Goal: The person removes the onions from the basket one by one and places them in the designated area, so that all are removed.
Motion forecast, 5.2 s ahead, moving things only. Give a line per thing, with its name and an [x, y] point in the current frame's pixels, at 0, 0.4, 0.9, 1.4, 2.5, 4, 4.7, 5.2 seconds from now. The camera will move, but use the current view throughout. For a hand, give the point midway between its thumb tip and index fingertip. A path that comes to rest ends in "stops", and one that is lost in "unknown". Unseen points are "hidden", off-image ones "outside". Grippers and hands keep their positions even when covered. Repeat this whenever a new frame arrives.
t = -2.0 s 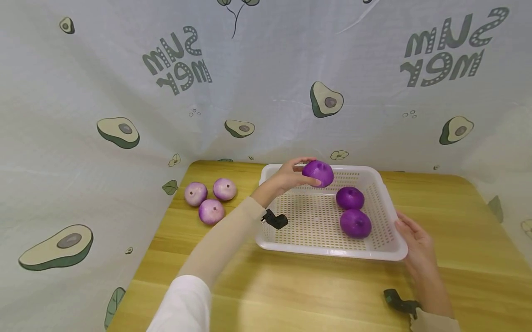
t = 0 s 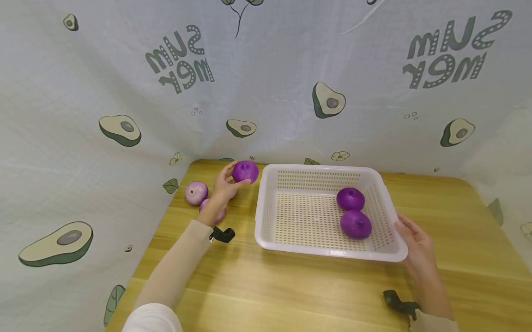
dark purple onion: [245, 172] [248, 179] [246, 179] [247, 181] [243, 184] stops
left hand: [253, 171] [256, 177] [254, 178] [256, 179] [254, 173] [341, 177] [370, 214] [371, 224]

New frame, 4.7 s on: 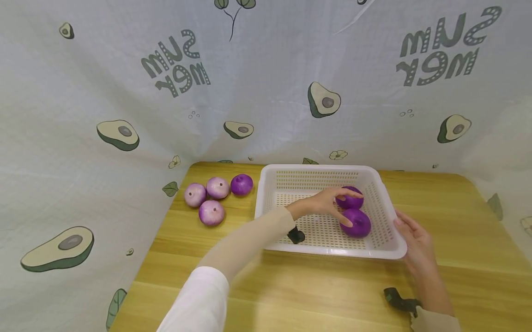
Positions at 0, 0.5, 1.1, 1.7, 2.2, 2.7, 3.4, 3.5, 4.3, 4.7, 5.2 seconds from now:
dark purple onion: [355, 223] [355, 223] [356, 226] [357, 227] [357, 230] [352, 227] [341, 199] [335, 194] [282, 177] [255, 175] [223, 184]
left hand: [367, 213] [369, 222] [369, 226] [370, 229] [371, 232] [365, 228] [355, 199] [348, 194] [294, 175] [264, 173] [232, 183]

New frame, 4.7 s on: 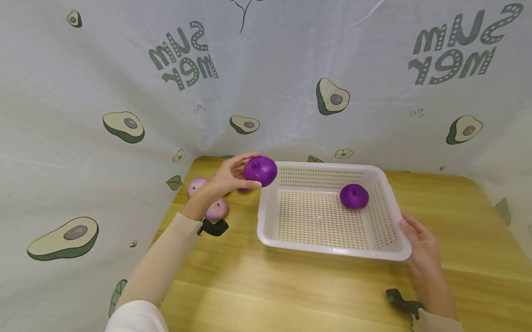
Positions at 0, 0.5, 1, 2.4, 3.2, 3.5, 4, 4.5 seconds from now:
dark purple onion: [260, 172] [227, 180] [196, 195] [189, 213] stops
left hand: [270, 170] [236, 179] [203, 193] [195, 210] [203, 182] [220, 168] [265, 156] [309, 161]

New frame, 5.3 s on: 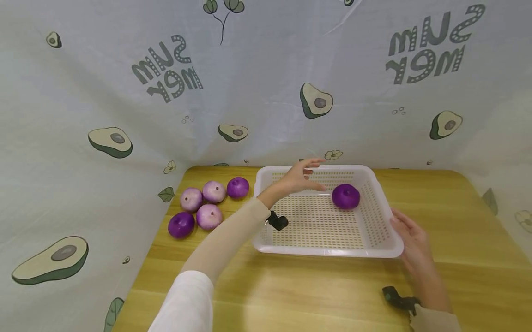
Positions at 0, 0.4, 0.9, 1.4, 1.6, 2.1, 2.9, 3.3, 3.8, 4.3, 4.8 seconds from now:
dark purple onion: [346, 196] [346, 196] [346, 196] [346, 196] [347, 196] [347, 197] [342, 194] [333, 182] [313, 175] [292, 177] [267, 178]
left hand: [337, 173] [353, 184] [357, 189] [358, 193] [360, 194] [363, 197] [357, 192] [347, 180] [326, 172] [304, 174] [278, 176]

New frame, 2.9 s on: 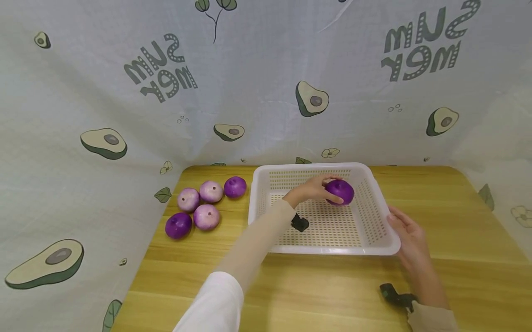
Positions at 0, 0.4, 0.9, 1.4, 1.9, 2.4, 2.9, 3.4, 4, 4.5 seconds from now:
dark purple onion: [339, 193] [329, 180] [309, 174] [287, 176] [262, 178] [236, 188] [222, 211] [209, 226] [202, 242] [198, 245]
left hand: [354, 191] [343, 178] [322, 171] [301, 173] [274, 175] [247, 186] [230, 209] [216, 225] [210, 240] [207, 245]

